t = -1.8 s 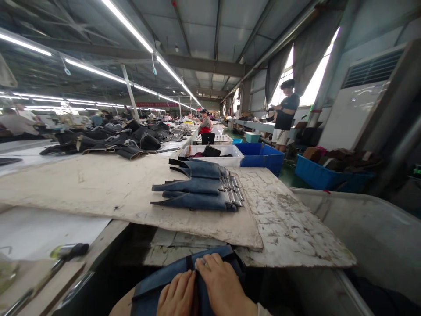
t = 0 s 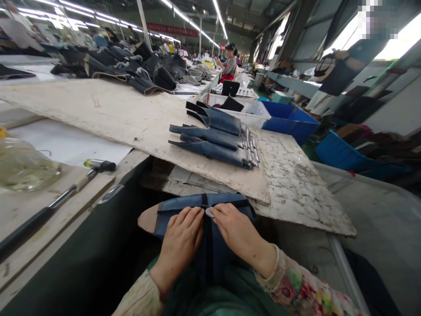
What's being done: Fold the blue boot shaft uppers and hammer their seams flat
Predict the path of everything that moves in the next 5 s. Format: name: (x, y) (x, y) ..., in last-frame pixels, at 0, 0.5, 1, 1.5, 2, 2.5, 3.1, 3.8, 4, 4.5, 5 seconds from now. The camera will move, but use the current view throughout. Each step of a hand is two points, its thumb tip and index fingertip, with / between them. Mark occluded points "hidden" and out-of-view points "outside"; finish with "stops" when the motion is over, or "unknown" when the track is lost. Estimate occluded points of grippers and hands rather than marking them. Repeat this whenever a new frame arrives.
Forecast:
blue boot shaft upper: (208, 233) (209, 233) (207, 237) (201, 242) (205, 235) (205, 231) (209, 238) (212, 237) (212, 234) stops
black-handled mallet: (47, 212) (47, 212) (47, 212) (47, 212) (47, 212) (47, 212) (92, 209) (177, 238) (165, 233) (174, 255) (157, 230)
left hand: (199, 224)/(204, 212) (201, 224)/(205, 210) (193, 224)/(196, 211) (173, 228)/(177, 214) (156, 230)/(158, 215) (68, 232)/(70, 216) (76, 239)/(74, 247) (169, 262)/(167, 265) (161, 265)/(161, 260) (160, 278)/(161, 269) (155, 271)/(157, 258)
right hand: (216, 218)/(208, 211) (216, 213)/(209, 207) (214, 210)/(206, 204) (186, 218)/(178, 213) (167, 221)/(157, 216) (219, 216)/(205, 210) (220, 219)/(211, 211) (231, 230)/(222, 219) (234, 230)/(224, 219) stops

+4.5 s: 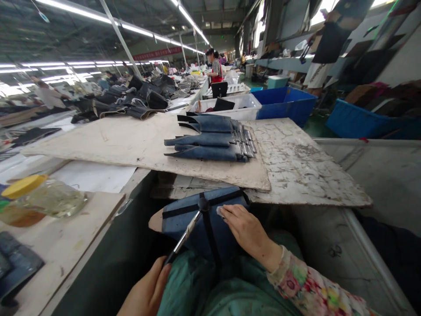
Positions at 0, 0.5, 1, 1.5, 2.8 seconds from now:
black-handled mallet: (178, 247) (160, 228) (181, 235) (166, 232) (150, 239)
left hand: (166, 265)/(169, 259) (160, 258)/(164, 250) (171, 252)/(174, 252) (163, 255)/(168, 250) (143, 269)/(146, 262)

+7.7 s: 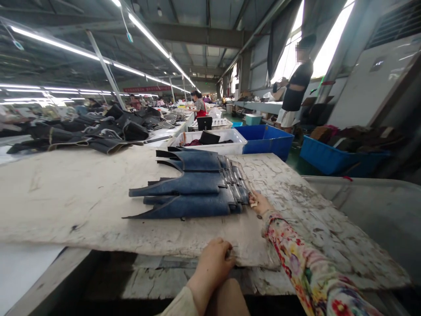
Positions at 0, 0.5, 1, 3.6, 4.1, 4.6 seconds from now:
blue boot shaft upper: (192, 207) (192, 207) (191, 226) outside outside outside
stack of blue boot shaft uppers: (199, 175) (204, 182) (213, 194) hidden hidden hidden
left hand: (232, 261)/(233, 253) (224, 262)/(231, 244) (227, 265)/(234, 257) outside unknown

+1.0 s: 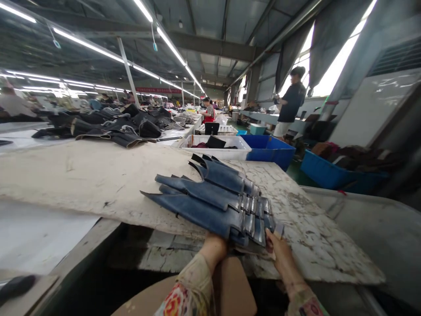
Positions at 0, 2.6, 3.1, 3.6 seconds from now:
blue boot shaft upper: (201, 215) outside (156, 263) (144, 294)
left hand: (229, 249)/(235, 244) outside/(121, 313) outside outside
right hand: (265, 231)/(268, 241) (281, 315)/outside (272, 270)/(272, 258) (204, 260)/(210, 256)

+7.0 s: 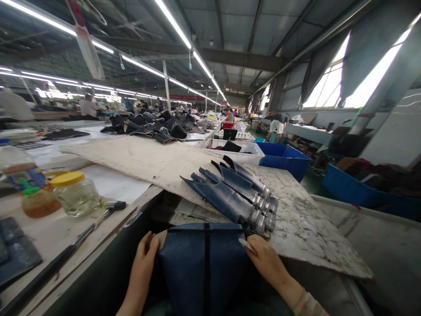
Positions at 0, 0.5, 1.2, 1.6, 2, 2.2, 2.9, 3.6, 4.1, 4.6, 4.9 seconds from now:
blue boot shaft upper: (205, 263) (197, 257) (202, 257) (202, 258) (203, 258) (202, 257) (203, 256) (200, 254) (200, 251) (205, 251) (206, 253)
left hand: (158, 236)/(155, 230) (226, 236)/(234, 225) (238, 242)/(243, 232) (234, 240)/(239, 237) (241, 244)/(245, 233) (243, 246)/(246, 234) (241, 240)/(246, 239) (230, 240)/(237, 235) (217, 239)/(225, 235) (203, 245)/(211, 234) (203, 244)/(211, 233)
right hand: (245, 242)/(249, 251) (251, 249)/(245, 248) (251, 257)/(244, 246) (251, 257)/(244, 246) (252, 258)/(244, 245) (250, 258)/(244, 245) (251, 234)/(247, 226) (244, 238)/(238, 233) (232, 234)/(224, 229) (220, 239)/(212, 230) (222, 241)/(214, 232)

